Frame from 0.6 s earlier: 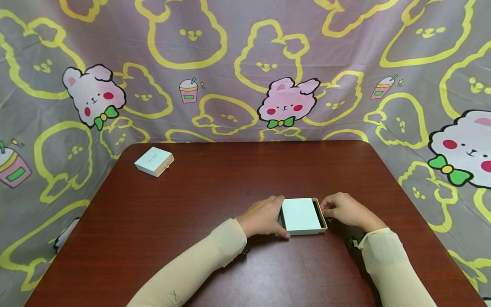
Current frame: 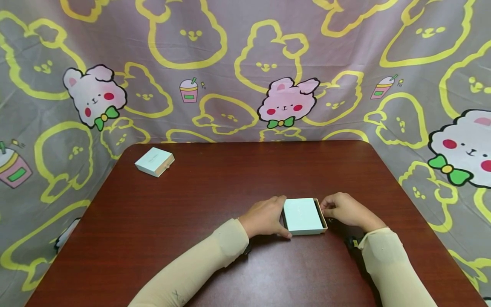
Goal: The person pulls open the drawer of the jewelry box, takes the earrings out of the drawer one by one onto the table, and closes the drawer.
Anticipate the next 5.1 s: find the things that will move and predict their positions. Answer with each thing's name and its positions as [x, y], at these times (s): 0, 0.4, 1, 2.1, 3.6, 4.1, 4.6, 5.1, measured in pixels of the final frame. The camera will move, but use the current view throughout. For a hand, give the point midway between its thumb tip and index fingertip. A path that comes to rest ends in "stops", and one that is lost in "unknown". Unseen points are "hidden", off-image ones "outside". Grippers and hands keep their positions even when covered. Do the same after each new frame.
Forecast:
left hand: [288, 217] [290, 217] [293, 218] [295, 217] [277, 202] [258, 198] [241, 194] [221, 187]
right hand: [322, 212] [322, 213] [323, 212] [324, 212] [323, 210] [321, 205] [308, 198] [290, 195]

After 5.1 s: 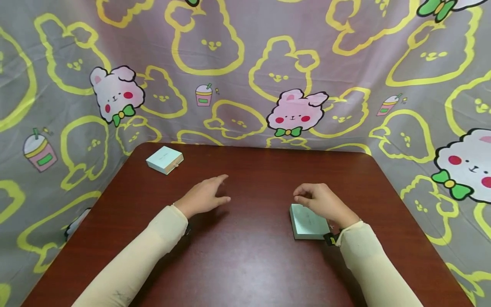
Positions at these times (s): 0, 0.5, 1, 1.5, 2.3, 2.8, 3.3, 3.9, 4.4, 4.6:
left hand: [228, 187] [209, 186] [194, 180] [183, 174] [168, 167] [164, 162] [159, 157] stops
right hand: [295, 199] [277, 198] [258, 194] [247, 191] [232, 191] [221, 190] [213, 187] [202, 187] [199, 184] [198, 182]

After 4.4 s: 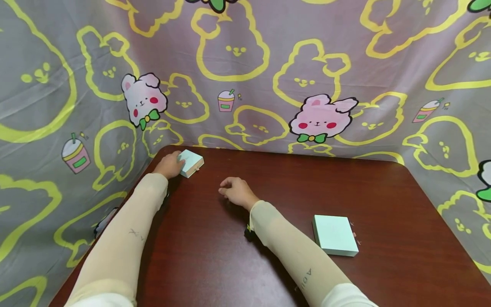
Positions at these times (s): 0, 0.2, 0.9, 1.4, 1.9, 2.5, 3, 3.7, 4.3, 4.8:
mint green jewelry box: [189, 163] [189, 163] [190, 168] [194, 173] [196, 177] [197, 177] [199, 178] [201, 181] [202, 184] [204, 187]
left hand: [180, 156] [180, 157] [179, 163] [186, 166] [191, 168] [192, 170] [194, 171] [196, 172] [197, 176] [199, 179]
right hand: [219, 189] [218, 187] [214, 186] [213, 185] [210, 183] [209, 178] [208, 181] [210, 182] [212, 186] [214, 190]

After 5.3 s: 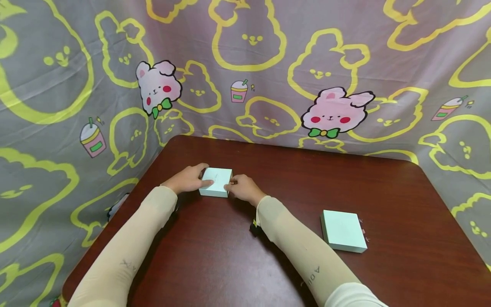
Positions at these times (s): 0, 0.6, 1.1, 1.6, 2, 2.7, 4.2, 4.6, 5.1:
mint green jewelry box: [216, 182] [217, 185] [218, 189] [220, 191] [221, 193] [226, 196] [230, 203] [231, 204] [232, 207]
left hand: [210, 174] [211, 177] [213, 180] [215, 183] [216, 184] [220, 188] [225, 195] stops
right hand: [225, 185] [226, 190] [227, 195] [229, 198] [231, 200] [236, 204] [241, 211] [242, 211] [243, 214]

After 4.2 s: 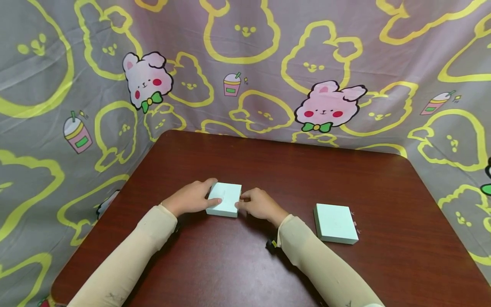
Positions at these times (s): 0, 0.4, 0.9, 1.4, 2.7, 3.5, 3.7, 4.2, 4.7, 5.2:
left hand: [219, 191] [219, 192] [220, 194] [222, 197] [219, 205] stops
right hand: [235, 206] [236, 207] [237, 210] [240, 209] [245, 209] [246, 210] [247, 210] stops

